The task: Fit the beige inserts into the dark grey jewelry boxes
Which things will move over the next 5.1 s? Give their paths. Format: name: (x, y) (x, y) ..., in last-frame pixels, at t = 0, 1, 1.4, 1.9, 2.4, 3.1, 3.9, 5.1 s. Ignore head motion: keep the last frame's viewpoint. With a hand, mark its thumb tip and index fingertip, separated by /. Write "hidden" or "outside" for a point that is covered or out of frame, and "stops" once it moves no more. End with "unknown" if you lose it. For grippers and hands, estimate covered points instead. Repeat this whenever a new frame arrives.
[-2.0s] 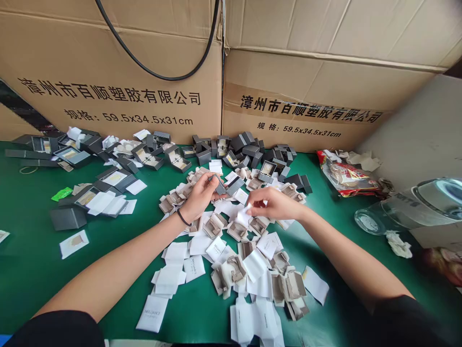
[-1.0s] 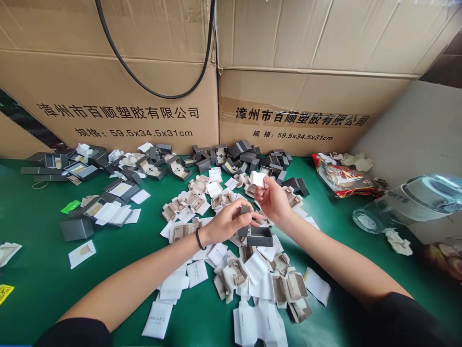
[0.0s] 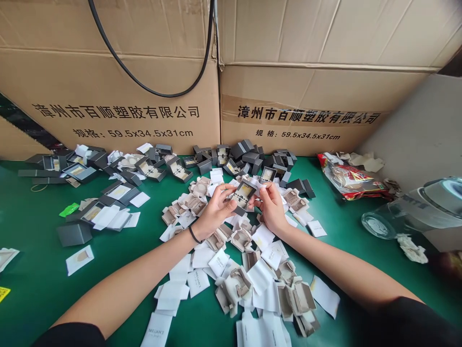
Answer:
dark grey hinged jewelry box: (243, 196) (241, 201) (242, 202) (239, 202) (236, 200) (236, 201) (225, 198) (220, 196)
white-backed folded insert: (253, 183) (240, 205) (239, 205) (238, 204) (234, 201) (233, 201) (226, 197) (221, 194)
left hand: (237, 200)/(234, 187) (242, 210)/(243, 195) (239, 207)/(242, 197) (238, 206)/(239, 195) (237, 203)/(236, 193) (238, 208)/(238, 196) (233, 201)/(230, 188) (227, 198)/(226, 187)
right hand: (261, 188)/(262, 190) (242, 212)/(238, 214) (243, 215)/(235, 215) (247, 218)/(235, 215) (247, 218)/(232, 214) (247, 213)/(233, 199) (246, 211)/(240, 205) (236, 275)/(221, 257)

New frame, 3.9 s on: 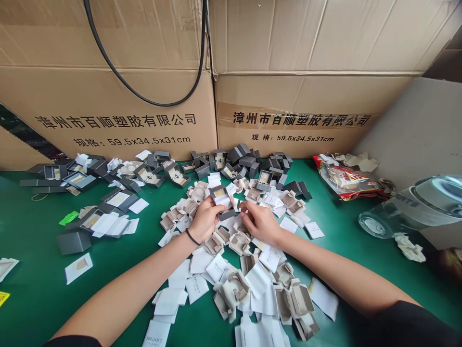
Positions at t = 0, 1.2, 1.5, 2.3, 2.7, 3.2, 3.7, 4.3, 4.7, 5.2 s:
flat white insert: (314, 230) (314, 230) (314, 230) (314, 230) (314, 230) hidden hidden (337, 241) (339, 246) (339, 246)
flat white insert: (288, 226) (288, 226) (288, 226) (288, 226) hidden hidden hidden (324, 228) stops
right hand: (243, 215)/(238, 209) (233, 279)/(218, 261) (227, 260)/(216, 252) (235, 224)/(225, 217) (253, 200)/(250, 192) (262, 205)/(258, 194) (269, 215)/(262, 203) (249, 202)/(244, 195) (249, 195)/(242, 189) (249, 195)/(246, 190)

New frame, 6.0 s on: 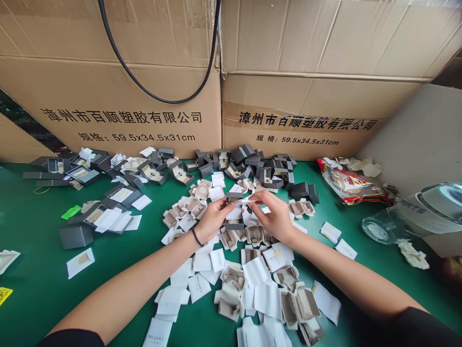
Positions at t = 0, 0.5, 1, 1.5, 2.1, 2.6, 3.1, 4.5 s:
white-backed folded insert: (245, 200) (242, 204) (241, 204) (240, 204) (235, 206) (227, 200) stops
left hand: (238, 203)/(239, 201) (237, 203)/(242, 202) (237, 203)/(239, 210) (238, 204)/(243, 204) (238, 202)/(241, 201) (229, 195)/(235, 196) stops
right hand: (254, 203)/(249, 203) (251, 205)/(247, 206) (250, 207)/(247, 208) (251, 210)/(242, 204) (248, 214)/(235, 203) (247, 209)/(241, 194) (249, 207)/(243, 197) (251, 208)/(259, 202)

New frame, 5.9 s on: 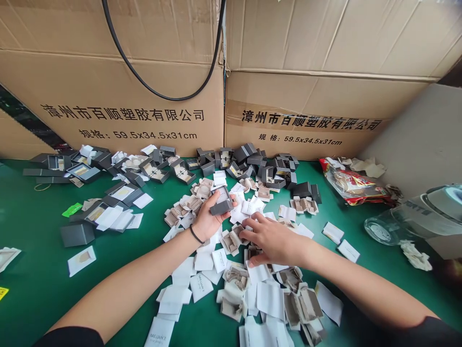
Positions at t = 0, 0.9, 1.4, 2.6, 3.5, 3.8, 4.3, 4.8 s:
dark grey hinged jewelry box: (221, 202) (221, 203) (219, 202) (227, 217) (231, 223) (232, 223) (227, 218) (218, 210)
white-backed folded insert: (222, 196) (222, 196) hidden (230, 206) (235, 214) (236, 214) (231, 207) (223, 202)
white and beige folded insert: hidden hidden hidden (249, 202) (266, 201) (266, 202) (252, 201) (243, 203)
left hand: (220, 191)/(230, 193) (221, 191)/(230, 193) (220, 191)/(231, 193) (230, 200)/(238, 202) (236, 208)/(241, 211) (236, 207)/(243, 204) (231, 201)/(240, 202) (222, 194)/(231, 196)
right hand: (250, 267)/(243, 239) (254, 262)/(246, 245) (249, 220)/(248, 220) (253, 209)/(248, 199) (254, 203)/(260, 206) (254, 204)/(258, 206) (254, 204)/(256, 192) (250, 212)/(247, 192)

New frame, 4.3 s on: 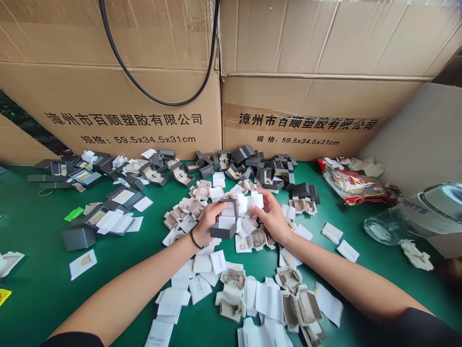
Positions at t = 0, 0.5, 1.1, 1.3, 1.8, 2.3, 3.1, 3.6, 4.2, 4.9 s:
dark grey hinged jewelry box: (225, 220) (217, 212) (223, 215) (224, 215) (224, 220) (217, 209) (225, 213) (227, 215) (232, 216) (232, 217)
white-backed folded insert: (227, 223) hidden hidden hidden (226, 222) (220, 212) (225, 215) (226, 218) hidden hidden
white-backed folded insert: (229, 209) (221, 205) (228, 207) (228, 207) (229, 210) (217, 200) hidden hidden hidden hidden
white and beige folded insert: (250, 202) (242, 205) (243, 209) (243, 209) (244, 211) (247, 205) (245, 209) (245, 209) (250, 204) (248, 207)
left hand: (229, 203)/(238, 205) (220, 196)/(229, 198) (227, 201)/(236, 204) (228, 201)/(237, 203) (230, 203)/(238, 209) (212, 196)/(223, 197) (228, 197)/(228, 200) (227, 199)/(229, 194) (234, 206)/(235, 208) (236, 209)/(235, 209)
right hand: (252, 206)/(254, 194) (248, 213)/(245, 194) (244, 218)/(243, 200) (243, 220)/(243, 198) (244, 221)/(242, 203) (248, 213)/(247, 200) (246, 218)/(244, 201) (246, 218)/(244, 202) (250, 213)/(250, 198) (249, 217)/(248, 199)

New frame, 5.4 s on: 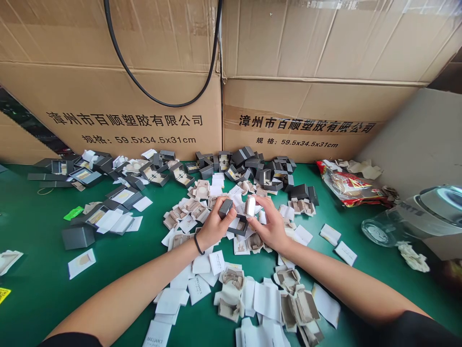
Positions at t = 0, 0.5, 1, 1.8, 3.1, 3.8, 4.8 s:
white and beige folded insert: (250, 206) (244, 212) (243, 213) (242, 219) (240, 218) (238, 217) (235, 219)
left hand: (235, 209)/(234, 208) (236, 210)/(234, 208) (235, 209)/(234, 207) (237, 212)/(234, 208) (237, 216)/(232, 206) (237, 216)/(234, 203) (225, 211)/(233, 202)
right hand: (250, 217)/(251, 199) (244, 223)/(242, 204) (243, 224)/(241, 205) (241, 232)/(239, 209) (238, 230)/(236, 210) stops

